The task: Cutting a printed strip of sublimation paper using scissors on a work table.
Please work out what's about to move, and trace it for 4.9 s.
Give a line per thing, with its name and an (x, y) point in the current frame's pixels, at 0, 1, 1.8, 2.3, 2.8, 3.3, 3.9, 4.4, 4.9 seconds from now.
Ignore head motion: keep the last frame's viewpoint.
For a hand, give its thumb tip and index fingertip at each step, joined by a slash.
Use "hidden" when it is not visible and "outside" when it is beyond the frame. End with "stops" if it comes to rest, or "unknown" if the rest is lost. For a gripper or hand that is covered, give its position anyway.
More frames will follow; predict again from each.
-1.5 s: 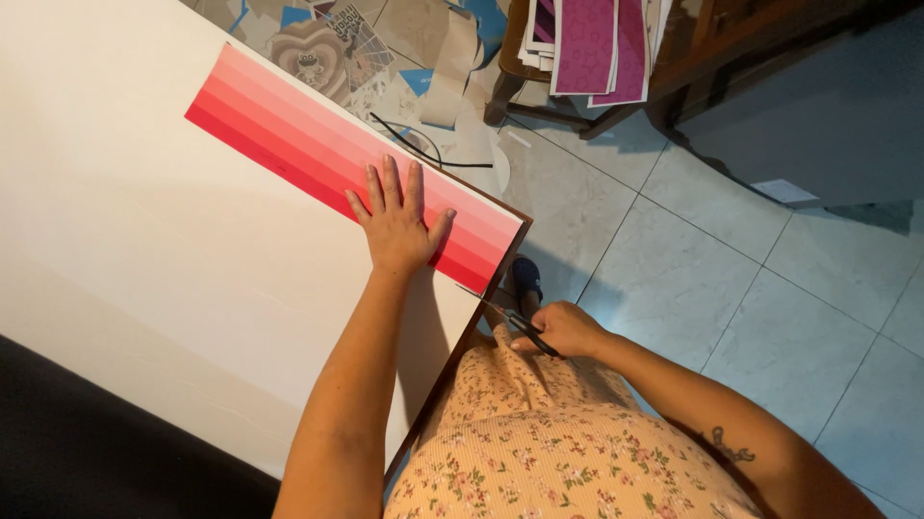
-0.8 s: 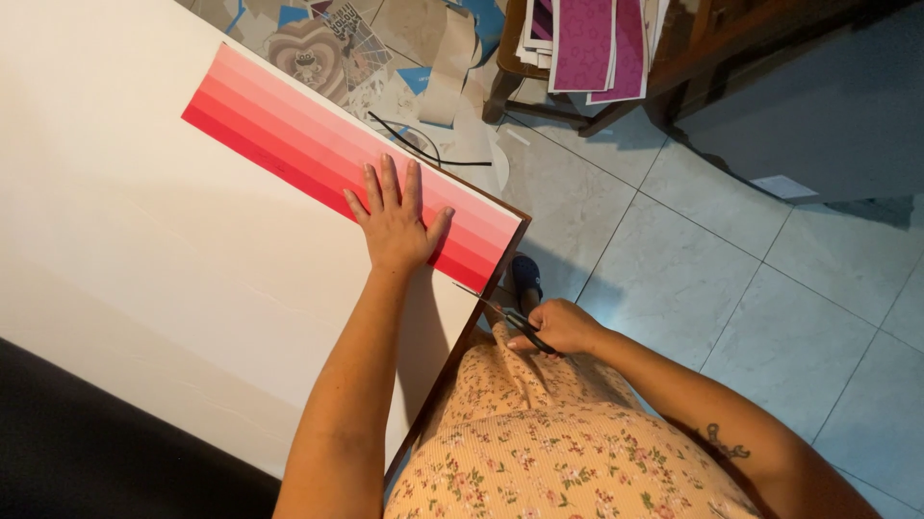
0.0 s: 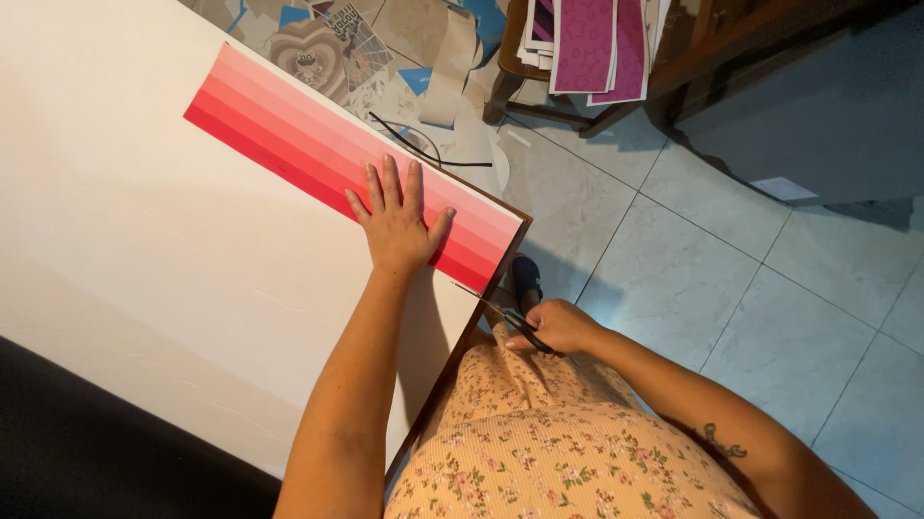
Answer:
black-handled scissors: (505, 313) (489, 305) (480, 303) (478, 302) (473, 297) (466, 294) (458, 290) (448, 287) (441, 285)
left hand: (451, 210)/(415, 163) (451, 211)/(414, 164) (450, 210)/(414, 164) (389, 182)/(363, 148) (382, 182)/(360, 150) stops
right hand: (507, 348)/(538, 347) (505, 336)/(531, 338) (477, 332)/(520, 327) (484, 337)/(516, 342) (481, 324)/(510, 327) (475, 326)/(504, 326) (454, 325)/(492, 326) (446, 325)/(483, 328) (439, 321)/(479, 323)

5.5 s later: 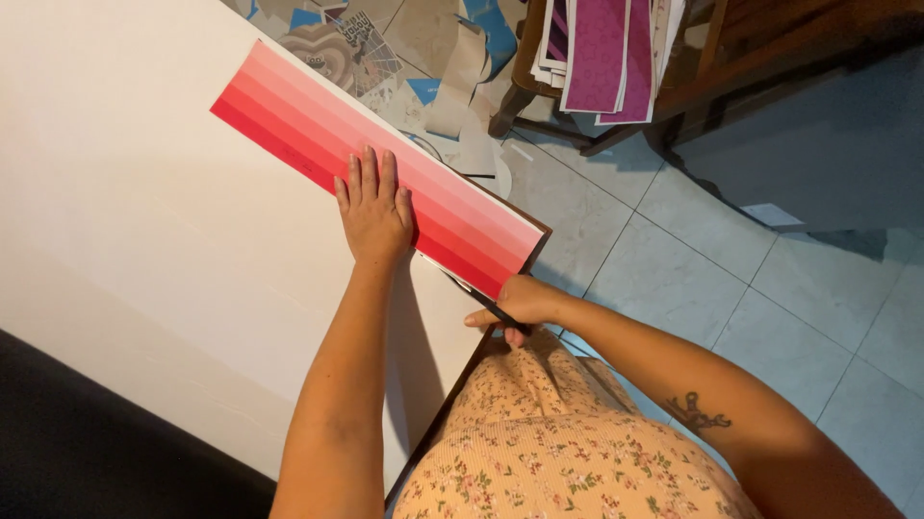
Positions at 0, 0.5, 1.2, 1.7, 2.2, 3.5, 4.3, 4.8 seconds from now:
black-handled scissors: (472, 294) (467, 291) (466, 291) (460, 294) (460, 294) (446, 277) (434, 269) (421, 261)
left hand: (403, 186)/(390, 152) (400, 186)/(383, 151) (510, 353)/(506, 320) (516, 338)/(498, 315) (512, 339)/(494, 297) (508, 334)/(501, 308) (505, 336)/(503, 306) (496, 336)/(497, 306)
right hand: (470, 326)/(504, 332) (461, 324)/(494, 328) (469, 335)/(491, 335) (465, 323)/(484, 329) (459, 327)/(481, 331) (445, 319)/(474, 311) (423, 310)/(464, 313) (410, 296)/(452, 301)

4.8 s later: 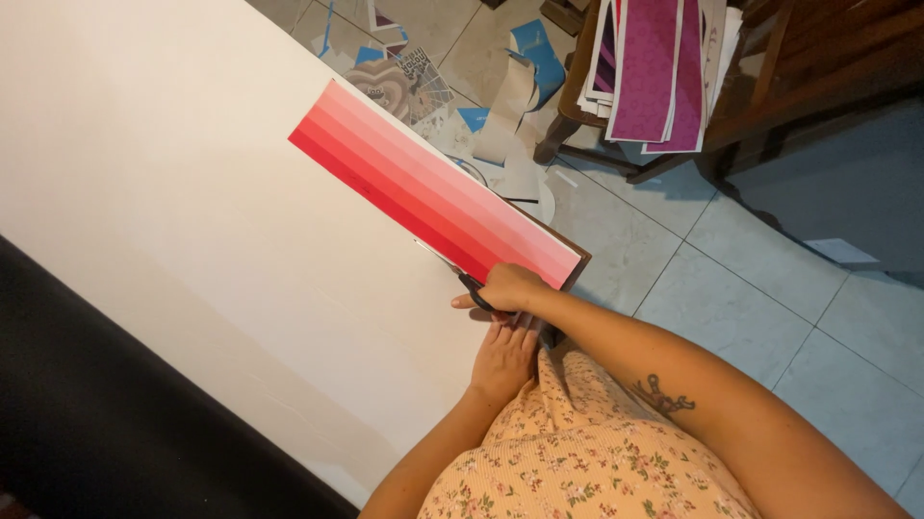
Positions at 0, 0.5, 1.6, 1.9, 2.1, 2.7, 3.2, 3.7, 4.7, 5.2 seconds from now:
black-handled scissors: (463, 278) (460, 268) (455, 264) (441, 255) (444, 257) (431, 246) (415, 234) (403, 225) (374, 208) (370, 203)
left hand: (534, 356)/(536, 327) (543, 348)/(546, 314) (534, 335)/(517, 295) stops
right hand: (452, 310)/(491, 318) (446, 297)/(491, 308) (441, 293)/(482, 301) (429, 283)/(473, 286) (435, 281)/(473, 286) (422, 271)/(460, 281) (404, 259)/(443, 265) (390, 251)/(430, 257) (360, 234)/(403, 240) (357, 228)/(398, 234)

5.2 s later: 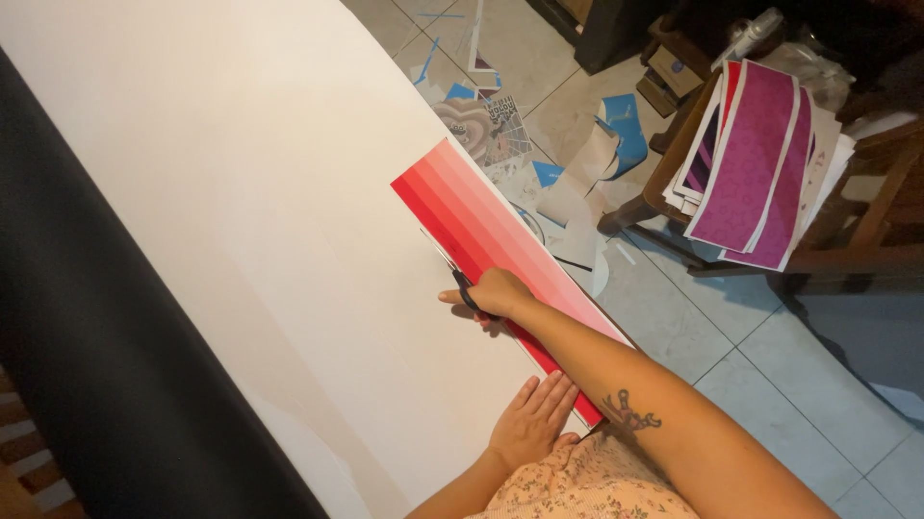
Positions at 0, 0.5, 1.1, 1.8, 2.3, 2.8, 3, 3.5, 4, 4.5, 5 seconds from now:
black-handled scissors: (458, 275) (452, 271) (441, 262) (437, 252) (440, 253) (430, 243) (432, 244) (421, 232) (412, 224) (403, 216) (396, 210)
left hand: (579, 436)/(576, 386) (578, 438)/(575, 388) (577, 438)/(573, 390) (580, 438)/(578, 390) (534, 359)/(526, 326) (531, 346)/(515, 307) (530, 345)/(515, 308) (528, 345)/(515, 306) stops
right hand: (439, 296)/(478, 313) (434, 292)/(470, 306) (425, 282)/(456, 299) (420, 270)/(451, 285) (426, 278)/(455, 291) (410, 268)/(444, 282) (417, 268)/(448, 281) (401, 256)/(438, 269) (392, 245)/(429, 260) (382, 234)/(417, 249) (377, 228)/(413, 241)

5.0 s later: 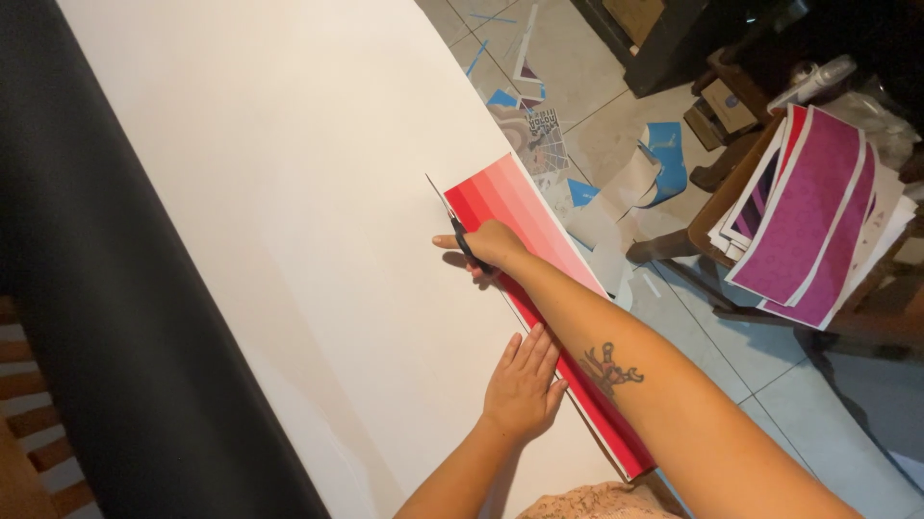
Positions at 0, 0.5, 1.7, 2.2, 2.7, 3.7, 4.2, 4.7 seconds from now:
black-handled scissors: (456, 225) (450, 212) (429, 191) (429, 191) (426, 183) (412, 165) (459, 223) (723, 366)
right hand: (434, 241)/(469, 259) (427, 229)/(462, 245) (407, 205)/(442, 222) (410, 208)/(442, 220) (412, 203)/(440, 218) (396, 183)/(426, 197) (454, 256)/(485, 258) (722, 402)/(747, 403)

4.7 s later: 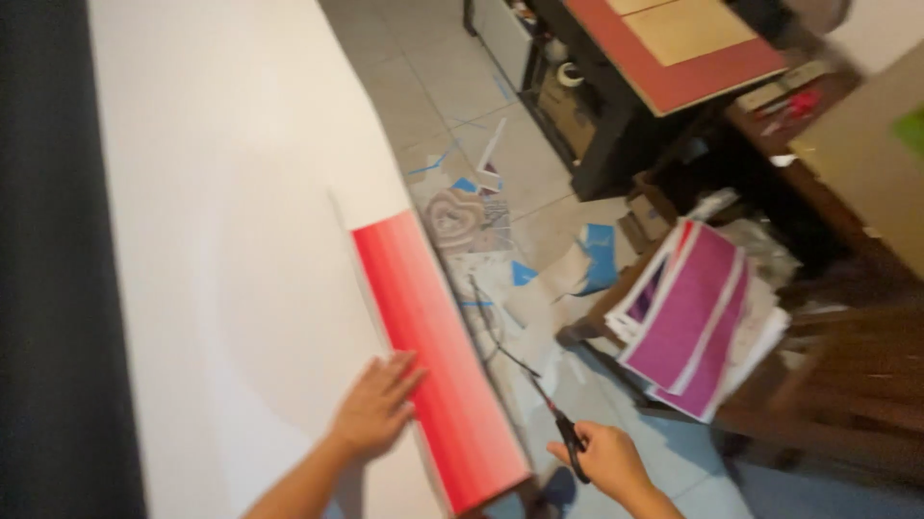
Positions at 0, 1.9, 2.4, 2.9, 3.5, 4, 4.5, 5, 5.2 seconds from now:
black-handled scissors: (559, 417) (378, 238) (374, 239) (338, 113) (294, 37) (292, 28) (296, 34) (295, 37) (288, 20)
red-to-pink gradient paper strip: (432, 355) (432, 342) (429, 336) (412, 257) (362, 153) stops
right hand: (552, 451)/(575, 455) (410, 232)/(397, 223) (408, 230)/(400, 226) (364, 110)/(361, 114) (316, 37)/(316, 37) (314, 30)/(318, 30) (324, 46)/(320, 31) (320, 42)/(320, 36) (312, 31)/(317, 23)

